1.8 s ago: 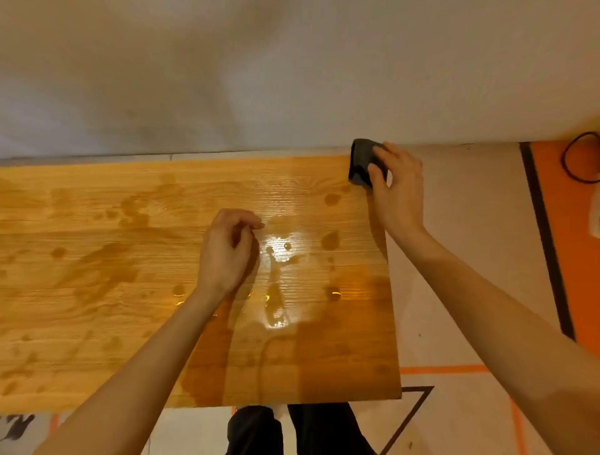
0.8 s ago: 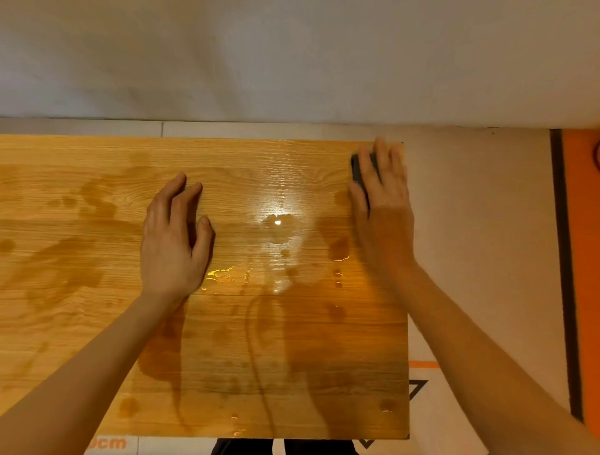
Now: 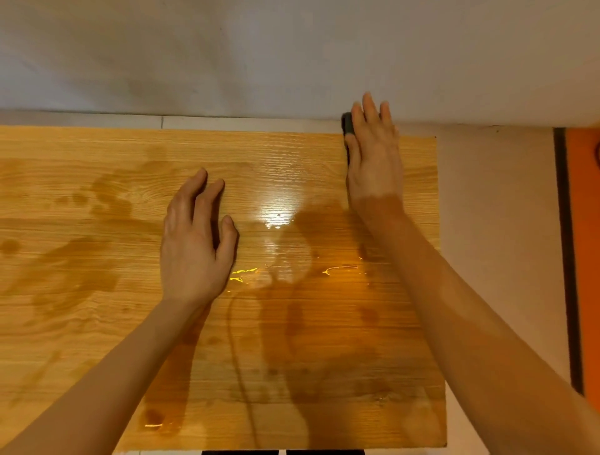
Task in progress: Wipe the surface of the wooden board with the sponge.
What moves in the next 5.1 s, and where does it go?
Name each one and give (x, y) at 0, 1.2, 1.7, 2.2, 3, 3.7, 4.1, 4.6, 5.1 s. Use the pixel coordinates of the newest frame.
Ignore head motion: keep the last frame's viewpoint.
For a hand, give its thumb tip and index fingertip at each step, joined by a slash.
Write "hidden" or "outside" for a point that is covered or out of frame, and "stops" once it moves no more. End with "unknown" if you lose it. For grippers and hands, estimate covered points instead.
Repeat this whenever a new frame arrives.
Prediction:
dark gray sponge: (354, 132) (273, 213) (270, 218) (285, 236) (416, 292) (289, 344) (288, 318) (319, 344) (353, 387)
left hand: (225, 216)/(215, 183) (224, 216)/(216, 183) (223, 215)/(215, 183) (222, 213)/(213, 181) (224, 224)/(219, 193) (228, 305)/(224, 269) stops
right hand: (355, 135)/(361, 107) (271, 226)/(272, 188) (268, 233)/(276, 194) (282, 250)/(296, 212) (414, 297)/(439, 267) (290, 361)/(292, 325) (282, 323)/(289, 292) (314, 350)/(321, 324) (346, 393)/(354, 363)

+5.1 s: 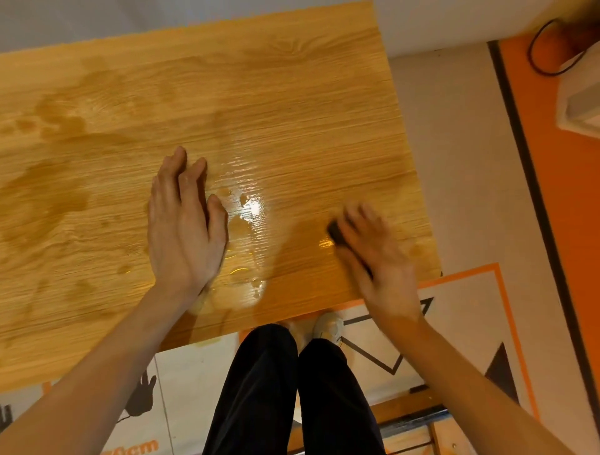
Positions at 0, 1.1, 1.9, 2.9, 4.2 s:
dark gray sponge: (346, 239) (280, 272) (383, 273) (398, 264) (445, 276)
left hand: (208, 193)/(194, 165) (230, 252)/(209, 218) (226, 256)/(205, 219) (225, 261)/(204, 218) (271, 253)/(250, 203)
right hand: (342, 248)/(342, 217) (285, 286)/(271, 262) (375, 277)/(400, 255) (331, 255)/(368, 268) (452, 270)/(457, 253)

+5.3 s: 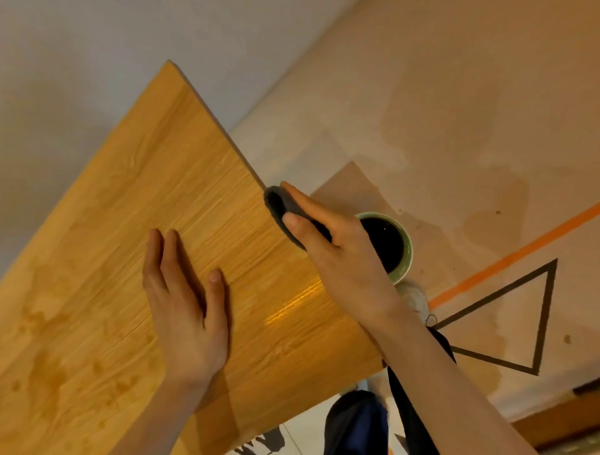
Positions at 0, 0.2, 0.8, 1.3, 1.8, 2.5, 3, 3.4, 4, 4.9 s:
dark gray sponge: (294, 217) (346, 295) (309, 250) (245, 159) (164, 51) (110, 141) (120, 112) (86, 170) (29, 245) (64, 212)
left hand: (209, 265)/(172, 235) (211, 269)/(172, 237) (211, 267)/(171, 238) (216, 268)/(173, 238) (218, 267)/(176, 233) (75, 278)/(54, 260) (77, 276)/(52, 259) (77, 276)/(52, 258) (38, 348)/(17, 336) (28, 348)/(7, 338)
right hand: (288, 221)/(283, 182) (332, 303)/(329, 257) (298, 268)/(310, 233) (236, 171)/(248, 140) (167, 53)/(170, 74) (79, 125)/(117, 123) (83, 90)/(134, 113) (62, 167)/(80, 161) (8, 242)/(37, 239) (56, 221)/(53, 193)

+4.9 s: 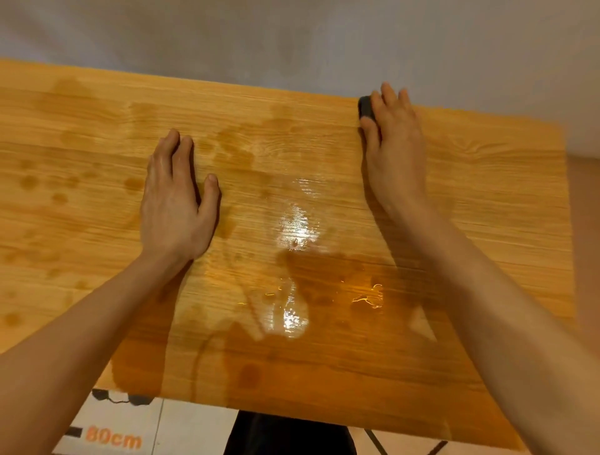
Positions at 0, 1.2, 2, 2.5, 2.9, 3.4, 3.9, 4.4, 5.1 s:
dark gray sponge: (372, 114) (270, 181) (249, 91) (337, 173) (375, 217) (360, 223) (252, 229) (242, 251) (347, 345)
left hand: (206, 172)/(179, 137) (211, 174)/(187, 140) (209, 171)/(184, 134) (206, 173)/(182, 136) (206, 174)/(184, 135) (188, 249)/(171, 205) stops
right hand: (370, 117)/(379, 92) (261, 192)/(273, 164) (245, 82)/(256, 67) (331, 171)/(352, 154) (369, 218)/(386, 197) (356, 234)/(371, 210) (261, 249)/(260, 217) (227, 269)/(230, 236) (346, 360)/(344, 324)

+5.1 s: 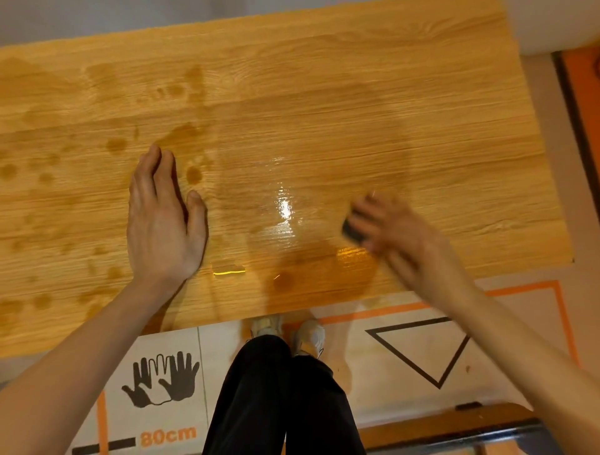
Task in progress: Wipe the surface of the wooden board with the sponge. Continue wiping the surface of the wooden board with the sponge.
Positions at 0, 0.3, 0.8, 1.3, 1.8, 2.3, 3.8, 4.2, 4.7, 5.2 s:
dark gray sponge: (361, 228) (339, 225) (301, 223) (262, 225) (241, 233) (240, 237) (370, 293) (343, 297) (340, 302) (277, 313)
left hand: (187, 189)/(160, 155) (192, 185)/(159, 153) (195, 187)/(160, 154) (196, 186)/(160, 153) (187, 246)/(155, 208) (185, 243)/(156, 205) (185, 245)/(154, 203) (184, 246)/(155, 203) (183, 245)/(155, 203) (110, 261)/(103, 221)
right hand: (363, 237)/(353, 214) (338, 242)/(331, 214) (300, 237)/(293, 213) (266, 233)/(260, 219) (232, 234)/(228, 222) (228, 240)/(228, 231) (383, 300)/(379, 263) (349, 305)/(348, 282) (339, 307)/(348, 280) (280, 319)/(285, 283)

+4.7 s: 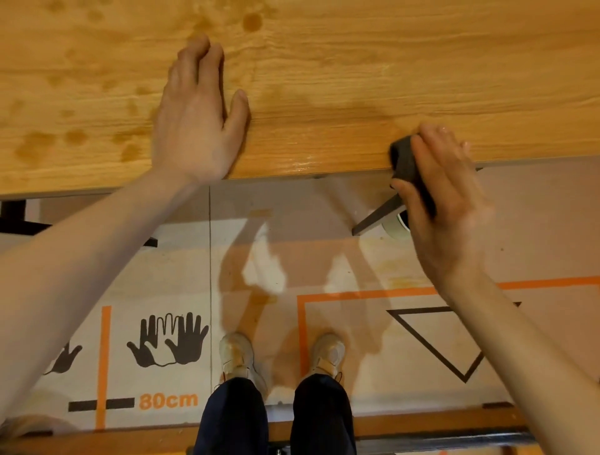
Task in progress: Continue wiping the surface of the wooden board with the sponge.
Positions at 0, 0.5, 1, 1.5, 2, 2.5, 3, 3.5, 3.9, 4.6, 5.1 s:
dark gray sponge: (409, 169) (338, 166) (291, 178) (254, 166) (293, 77) (270, 76) (223, 77) (166, 72) (129, 100) (161, 93) (140, 64)
left hand: (237, 86)/(209, 42) (156, 90)/(152, 54) (80, 104)/(71, 69) (79, 106)/(75, 70) (75, 104)/(71, 68) (73, 103)/(72, 66) (74, 103)/(75, 68) (82, 109)/(77, 70) (81, 109)/(79, 70) (80, 114)/(81, 73) (83, 114)/(85, 76)
right hand: (407, 174)/(423, 138) (345, 163)/(350, 131) (294, 188)/(296, 151) (257, 165)/(264, 132) (281, 71)/(306, 45) (255, 78)/(263, 45) (207, 76)/(214, 51) (155, 69)/(157, 51) (113, 100)/(119, 98) (170, 119)/(149, 79) (140, 80)/(133, 52)

